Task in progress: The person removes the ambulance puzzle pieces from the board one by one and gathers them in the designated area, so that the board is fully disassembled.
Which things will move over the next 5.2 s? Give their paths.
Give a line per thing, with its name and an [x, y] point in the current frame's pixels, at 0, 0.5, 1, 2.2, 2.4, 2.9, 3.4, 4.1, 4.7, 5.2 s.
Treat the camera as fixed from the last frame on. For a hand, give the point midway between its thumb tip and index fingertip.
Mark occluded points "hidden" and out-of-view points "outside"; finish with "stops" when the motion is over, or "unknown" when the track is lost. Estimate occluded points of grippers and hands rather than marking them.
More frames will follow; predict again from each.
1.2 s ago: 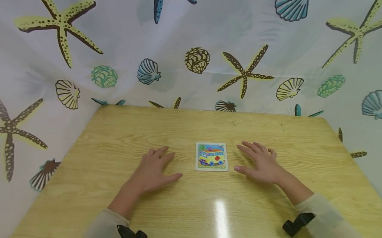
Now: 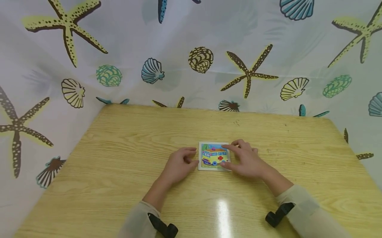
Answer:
green corner puzzle piece: [206, 148] [206, 148] [206, 148] [206, 148] [206, 148] [208, 147] [214, 145] [233, 146] [235, 148] [236, 149]
right hand: [208, 151] [204, 152] [197, 152] [191, 147] [191, 146] [195, 143] [204, 140] [220, 143] stops

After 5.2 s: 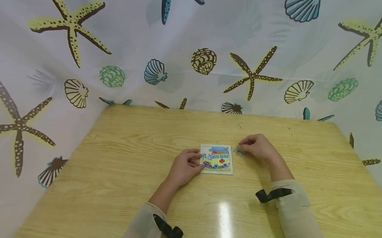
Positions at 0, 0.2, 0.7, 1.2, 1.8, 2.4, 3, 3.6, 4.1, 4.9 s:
blue edge puzzle piece with siren: hidden hidden [216, 150] [216, 150] [218, 149] [216, 149] [216, 148] [219, 146] [230, 145] [247, 146]
right hand: [224, 144] [221, 143] [206, 145] [199, 148] [200, 148] [202, 144] [204, 144] [208, 142] [218, 142] [232, 142]

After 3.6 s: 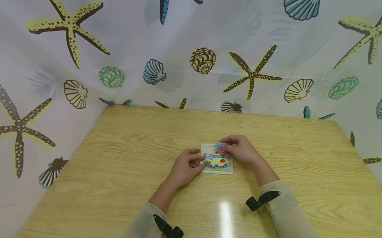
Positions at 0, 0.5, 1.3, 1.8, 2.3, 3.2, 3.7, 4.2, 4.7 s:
blue edge puzzle piece with siren: [219, 145] [230, 145] [247, 146] [249, 150] [251, 152] hidden hidden hidden hidden
right hand: [208, 142] [217, 141] [231, 141] [234, 146] [233, 142] [211, 145] [209, 150] stops

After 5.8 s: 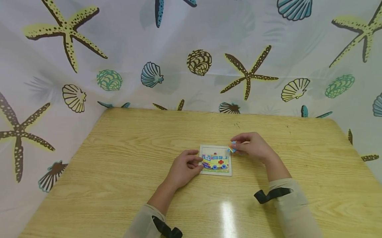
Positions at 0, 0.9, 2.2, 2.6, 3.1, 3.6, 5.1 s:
blue and orange corner puzzle piece: [233, 147] [257, 148] [266, 154] stops
right hand: [218, 141] [240, 143] [245, 142] [237, 141] [227, 141] [213, 145] [195, 154]

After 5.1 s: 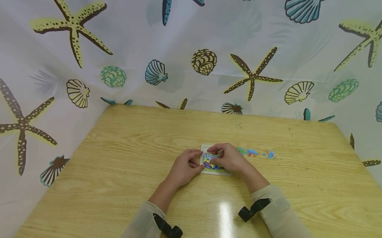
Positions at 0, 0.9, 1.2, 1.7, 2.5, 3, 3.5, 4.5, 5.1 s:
ambulance windshield puzzle piece: [208, 158] [211, 155] [218, 155] [230, 158] [239, 161] stops
right hand: [197, 153] [201, 149] [207, 149] [219, 152] [226, 155] [226, 155] [213, 149] [203, 154] [204, 154]

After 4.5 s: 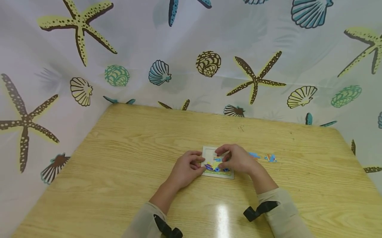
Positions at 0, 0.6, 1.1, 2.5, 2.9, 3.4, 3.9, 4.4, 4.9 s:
yellow ambulance body puzzle piece: [218, 161] [219, 162] [221, 159] [248, 159] [254, 161] [255, 165] [257, 166] [257, 166] hidden
right hand: [205, 156] [205, 156] [208, 152] [236, 154] [241, 156] [242, 160] [237, 151] [223, 154] [218, 160]

